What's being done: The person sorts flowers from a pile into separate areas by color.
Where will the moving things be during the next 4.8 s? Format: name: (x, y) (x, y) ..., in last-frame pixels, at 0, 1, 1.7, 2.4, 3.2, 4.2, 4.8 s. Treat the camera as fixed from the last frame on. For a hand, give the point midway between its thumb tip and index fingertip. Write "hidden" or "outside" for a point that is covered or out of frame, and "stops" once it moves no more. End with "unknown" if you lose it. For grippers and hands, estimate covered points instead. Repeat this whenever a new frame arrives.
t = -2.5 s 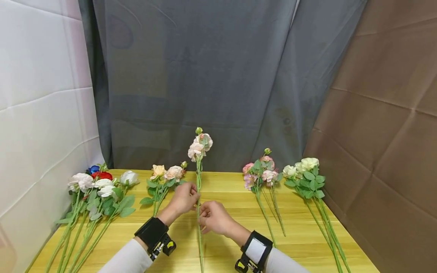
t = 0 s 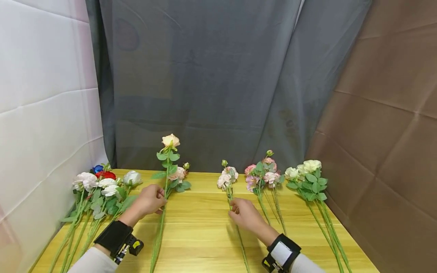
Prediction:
yellow rose: (167, 171) (197, 168) (220, 178) (217, 195) stops
peach flower spray: (170, 191) (170, 191) (173, 196) (174, 198) (189, 185) (218, 185) (220, 190)
left hand: (169, 202) (202, 198) (179, 221) (172, 225) (191, 209) (191, 206) (181, 211)
right hand: (233, 210) (201, 219) (226, 223) (228, 235) (195, 236) (222, 231) (225, 232)

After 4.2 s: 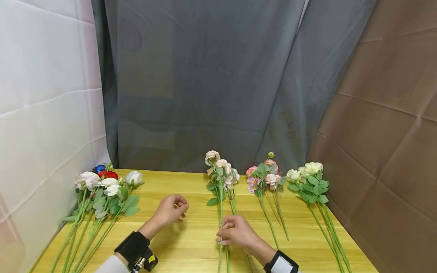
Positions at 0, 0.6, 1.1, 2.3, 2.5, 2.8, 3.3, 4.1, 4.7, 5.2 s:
peach flower spray: (221, 186) (222, 191) (218, 192) (218, 191) (216, 193) stops
single white rose: (126, 199) (126, 199) (126, 199) (126, 199) (126, 199) (126, 199) (124, 200) (148, 180) (176, 168) (188, 175)
left hand: (193, 207) (182, 212) (177, 214) (173, 217) (173, 218) (168, 217) (124, 214) (143, 198) (183, 182) (179, 197)
right hand: (223, 231) (226, 233) (220, 231) (220, 223) (219, 227) (219, 226) (222, 215) (201, 211) (178, 220) (194, 221)

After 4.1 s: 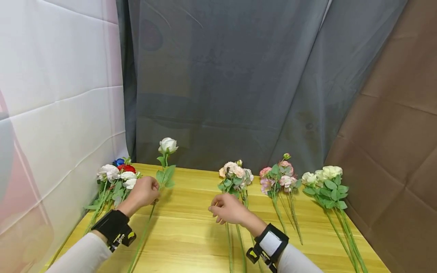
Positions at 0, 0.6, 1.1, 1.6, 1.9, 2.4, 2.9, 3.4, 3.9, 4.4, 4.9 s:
single white rose: (164, 176) (190, 165) (201, 172) (208, 190) stops
white flower spray: (122, 194) (122, 194) (122, 194) (122, 194) (122, 194) (122, 194) (125, 196) (149, 185) (182, 178) (191, 174) (211, 179)
left hand: (158, 193) (196, 179) (192, 194) (150, 201) (131, 210) (114, 214) (117, 222) (149, 209) (184, 202) (195, 199) (168, 204)
right hand: (214, 209) (191, 216) (207, 218) (216, 227) (217, 234) (212, 229) (215, 222) (203, 219) (184, 222) (197, 217) (221, 213)

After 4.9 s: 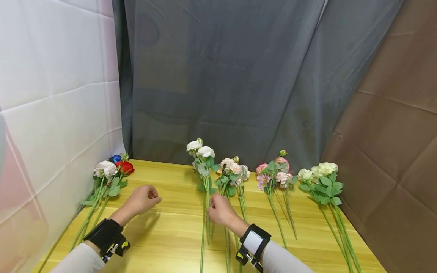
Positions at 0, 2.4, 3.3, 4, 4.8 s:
white flower spray: (206, 176) (198, 181) stops
pale lilac-white flower: (101, 188) hidden (186, 169) (179, 195) (185, 191)
right hand: (216, 209) (198, 200) (190, 213) (200, 218) (198, 217)

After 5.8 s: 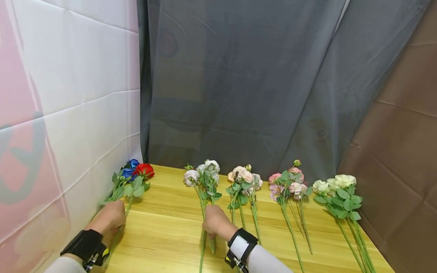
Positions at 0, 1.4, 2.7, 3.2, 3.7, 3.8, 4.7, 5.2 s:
red rose: hidden (181, 146) (170, 171) stops
blue rose: (128, 174) (128, 174) hidden (135, 161) (158, 142) (159, 138) (143, 169) (149, 170)
right hand: (212, 226) (184, 223) (192, 222) (188, 214) (163, 232) (168, 230) (173, 231) (171, 228)

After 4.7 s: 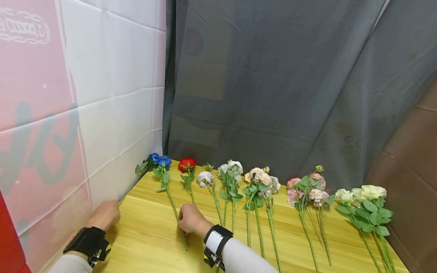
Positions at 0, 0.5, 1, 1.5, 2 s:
blue rose: (154, 159) (155, 159) (155, 159) (164, 125) hidden
right hand: (188, 226) (187, 223) (185, 228) (171, 220) unknown

